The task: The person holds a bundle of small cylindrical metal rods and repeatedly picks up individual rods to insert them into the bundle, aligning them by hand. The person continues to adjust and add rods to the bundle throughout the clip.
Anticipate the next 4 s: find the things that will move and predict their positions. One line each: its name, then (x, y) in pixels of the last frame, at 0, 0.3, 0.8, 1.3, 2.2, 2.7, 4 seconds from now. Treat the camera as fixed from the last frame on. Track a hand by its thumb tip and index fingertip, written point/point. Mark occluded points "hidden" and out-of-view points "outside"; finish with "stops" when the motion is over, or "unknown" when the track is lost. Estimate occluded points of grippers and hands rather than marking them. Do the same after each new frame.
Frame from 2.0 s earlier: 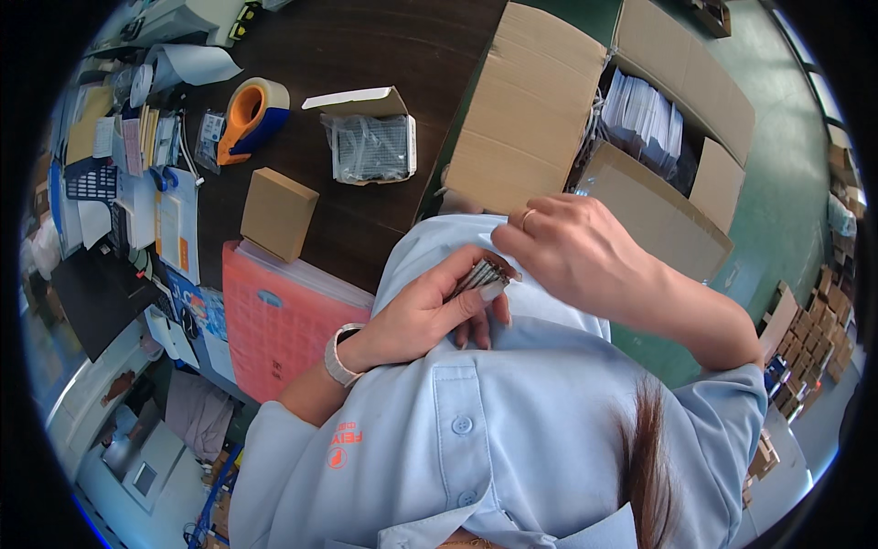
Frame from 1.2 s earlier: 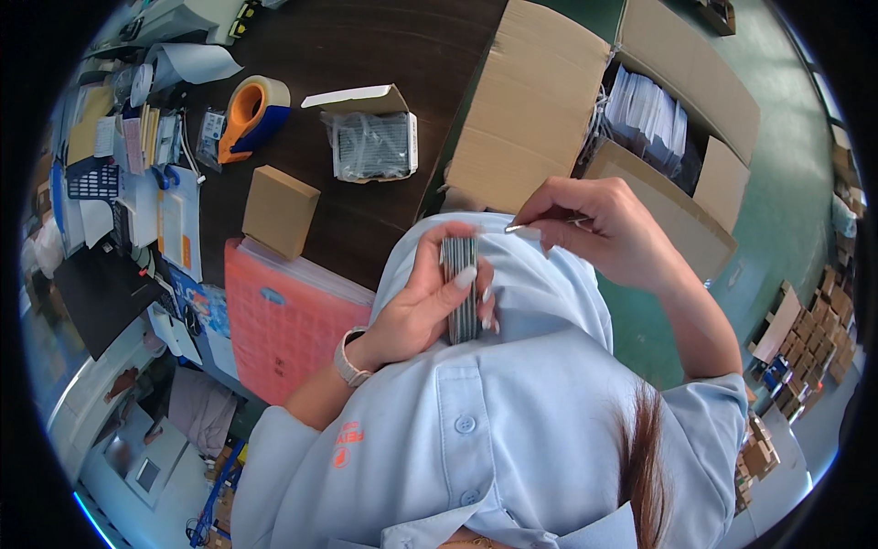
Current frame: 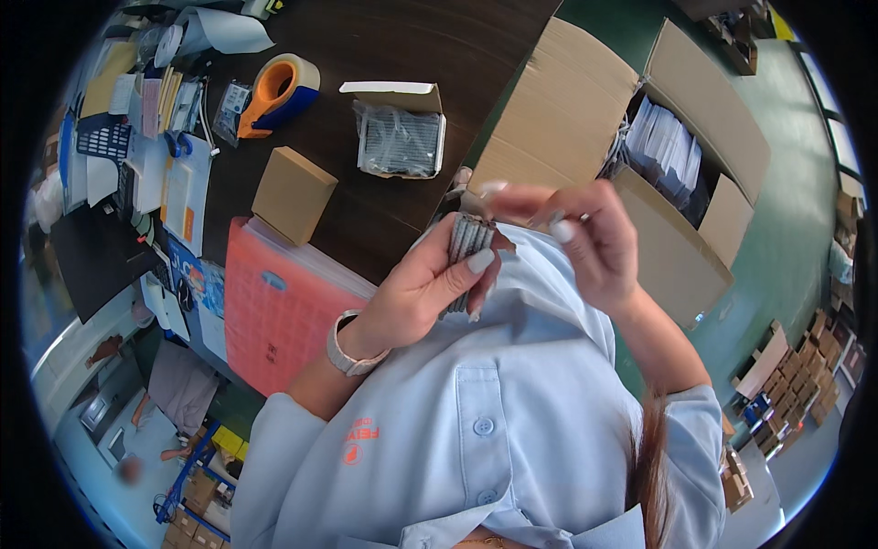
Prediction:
bundle of silver metal rods: (465, 258) (473, 269) (425, 226) (357, 232) (480, 306) (518, 329) (632, 275)
single silver metal rod: (554, 222) (546, 254) (573, 205) (561, 237) (538, 254) (563, 302) hidden
left hand: (478, 254)/(501, 241) (482, 259)/(511, 242) (411, 179)/(438, 170) (365, 209)/(366, 211) (516, 321)/(489, 339) (551, 361)/(509, 371) (634, 303)/(590, 311)
right hand: (548, 221)/(544, 212) (544, 248)/(533, 233) (581, 185)/(570, 182) (565, 215)/(560, 216) (548, 263)/(527, 248) (565, 313)/(551, 297) (753, 526)/(751, 531)

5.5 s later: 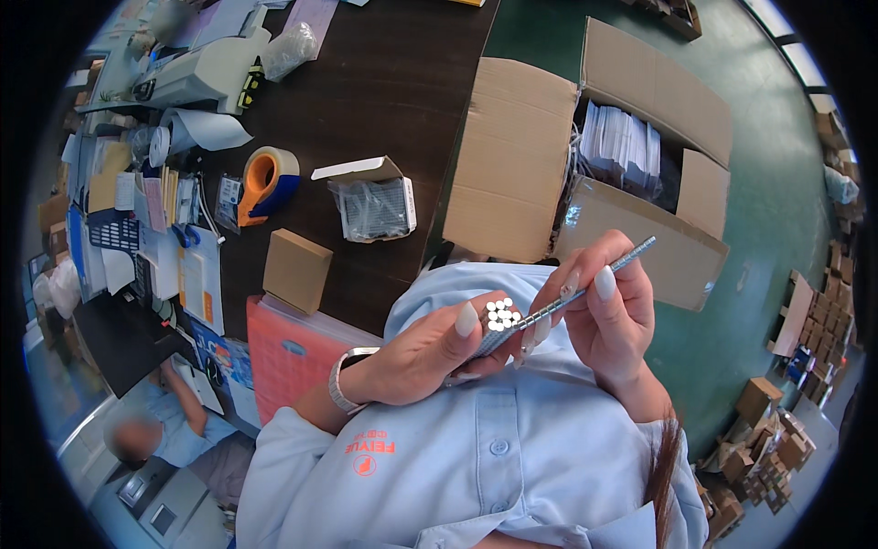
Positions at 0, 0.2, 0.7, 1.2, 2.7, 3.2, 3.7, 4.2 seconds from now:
bundle of silver metal rods: (495, 324) (494, 326) (487, 325) (490, 321) (482, 354) (472, 323) (477, 315) (479, 317)
left hand: (463, 315)/(525, 346) (462, 317)/(523, 351) (507, 357)/(509, 333) (514, 345)/(499, 339) (494, 382)/(496, 364) (497, 350)/(489, 339) (501, 336)/(491, 319) (494, 334)/(488, 304)
right hand: (598, 281)/(578, 279) (576, 302)/(570, 288) (587, 332)/(587, 303) (568, 315)/(559, 297) (535, 363)/(540, 351) (559, 319)/(547, 301) (536, 329)/(530, 315) (552, 330)/(555, 319)

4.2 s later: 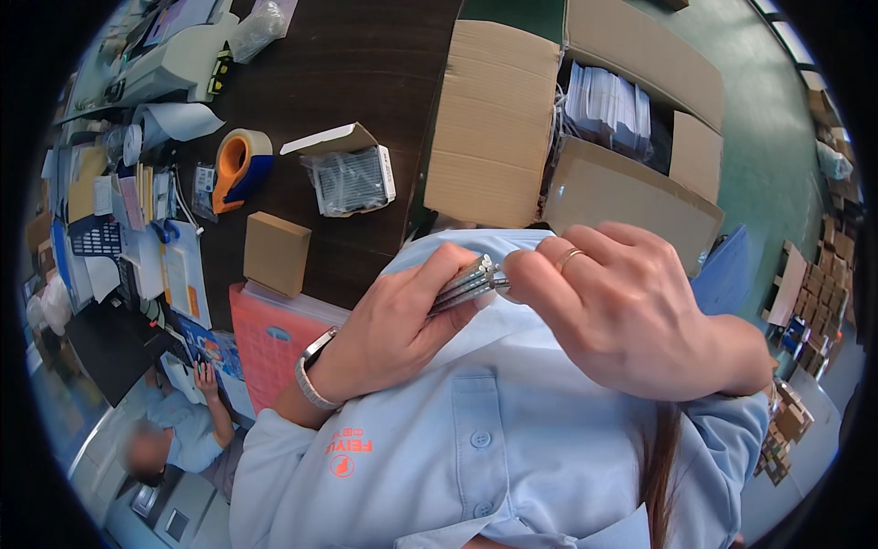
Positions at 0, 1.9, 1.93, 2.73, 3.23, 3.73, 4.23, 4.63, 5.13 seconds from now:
bundle of silver metal rods: (464, 285) (459, 279) (459, 278) (461, 283) (454, 264) (473, 291) (474, 300) (474, 282) (471, 267)
single silver metal rod: hidden (523, 249) (537, 243) (585, 265) (528, 296) (596, 274) (563, 246) hidden hidden
left hand: (482, 304)/(473, 271) (471, 315)/(484, 300) (470, 314)/(485, 301) (475, 320)/(493, 304) (468, 305)/(489, 279) (481, 320)/(496, 286) (485, 334)/(491, 322) (494, 309)/(495, 304) (489, 293)/(490, 283)
right hand: (546, 296)/(550, 283) (519, 264)/(514, 235) (521, 265)/(517, 235) (651, 233)/(626, 222) (585, 373)/(592, 311) (553, 298)/(567, 261) (555, 273)/(556, 174) (560, 281)/(549, 256) (559, 279)/(543, 251)

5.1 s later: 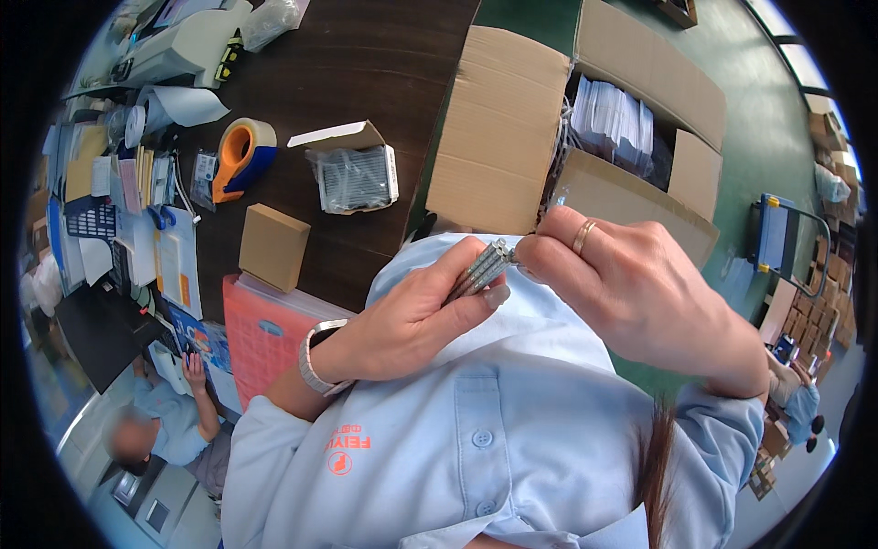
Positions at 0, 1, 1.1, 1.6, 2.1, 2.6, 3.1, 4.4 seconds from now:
bundle of silver metal rods: (480, 270) (488, 295) (485, 292) (473, 292) (440, 314) (451, 312) (463, 313) (478, 335)
single silver metal rod: hidden hidden hidden hidden (585, 242) (565, 288) (560, 304) (560, 286)
left hand: (498, 297)/(497, 288) (499, 322)/(507, 308) (499, 320)/(510, 303) (482, 323)/(510, 301) (493, 367)/(453, 353) (503, 360)/(487, 343) (500, 361)/(493, 343) (492, 404)/(502, 346)
right hand: (566, 287)/(553, 258) (551, 283)/(543, 262) (547, 289)/(535, 266) (565, 203)/(552, 185) (579, 246)/(579, 230) (614, 273)/(603, 261) (574, 300)/(566, 287) (640, 217)/(605, 237)

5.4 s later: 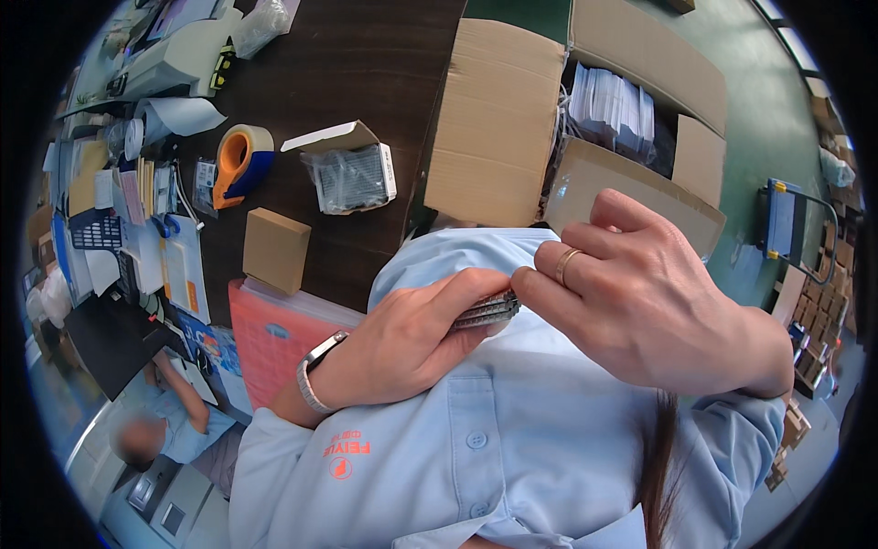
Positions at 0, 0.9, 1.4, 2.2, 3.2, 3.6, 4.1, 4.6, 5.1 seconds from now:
bundle of silver metal rods: (484, 310) (487, 314) (486, 304) (476, 305) (463, 295) (434, 285) (453, 292) (473, 304) (469, 305)
single silver metal rod: hidden (533, 297) hidden hidden (598, 272) (558, 270) (553, 267) (539, 261) hidden
left hand: (490, 330)/(503, 286) (495, 337)/(510, 297) (491, 325)/(505, 286) (485, 340)/(508, 296) (482, 320)/(489, 294) (483, 318)/(468, 280) (484, 314)/(492, 276) (497, 324)/(498, 296) (497, 322)/(493, 301)
right hand: (573, 312)/(565, 285) (572, 306)/(563, 275) (560, 306)/(553, 283) (551, 297)/(549, 284) (630, 214)/(604, 226) (626, 221)/(603, 224) (610, 243)/(594, 233) (545, 247)/(553, 229) (542, 301)/(532, 279)

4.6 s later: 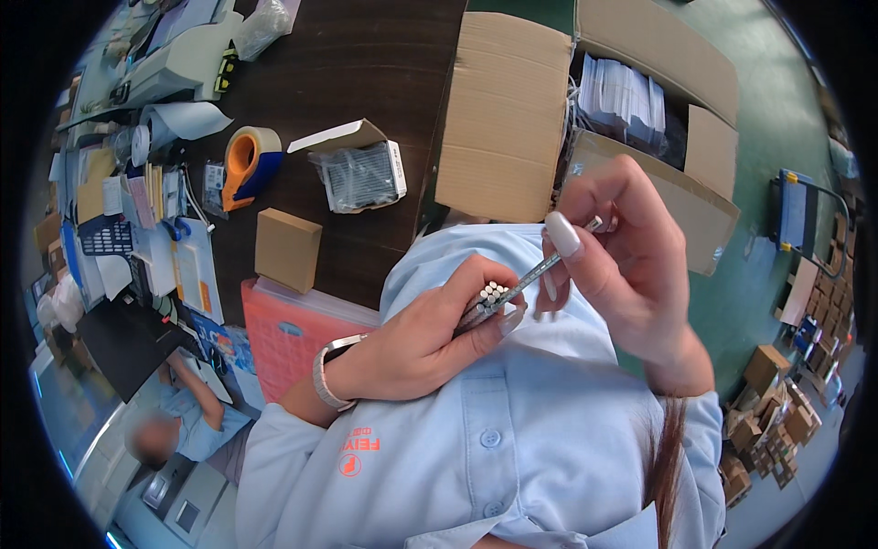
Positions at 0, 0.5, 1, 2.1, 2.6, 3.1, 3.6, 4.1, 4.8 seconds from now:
bundle of silver metal rods: (483, 305) (480, 305) (470, 280) (403, 269) (449, 310) (463, 311) (470, 312) (476, 311) (477, 314)
single silver metal rod: (549, 262) hidden hidden (482, 233) (510, 268) (511, 262) (519, 266) stops
left hand: (508, 325)/(509, 296) (508, 322)/(504, 301) (493, 289)/(498, 280) (420, 268)/(422, 261) (466, 320)/(467, 286) (472, 320)/(473, 284) (477, 316)/(476, 285) (481, 320)/(481, 287) (480, 320)/(485, 283)
right hand: (555, 248)/(563, 229) (553, 301)/(543, 279) (547, 198)/(545, 193) (454, 263)/(441, 240) (472, 313)/(453, 289) (475, 309)/(475, 294) (487, 318)/(486, 294) (498, 309)/(484, 293) (492, 319)/(477, 294)

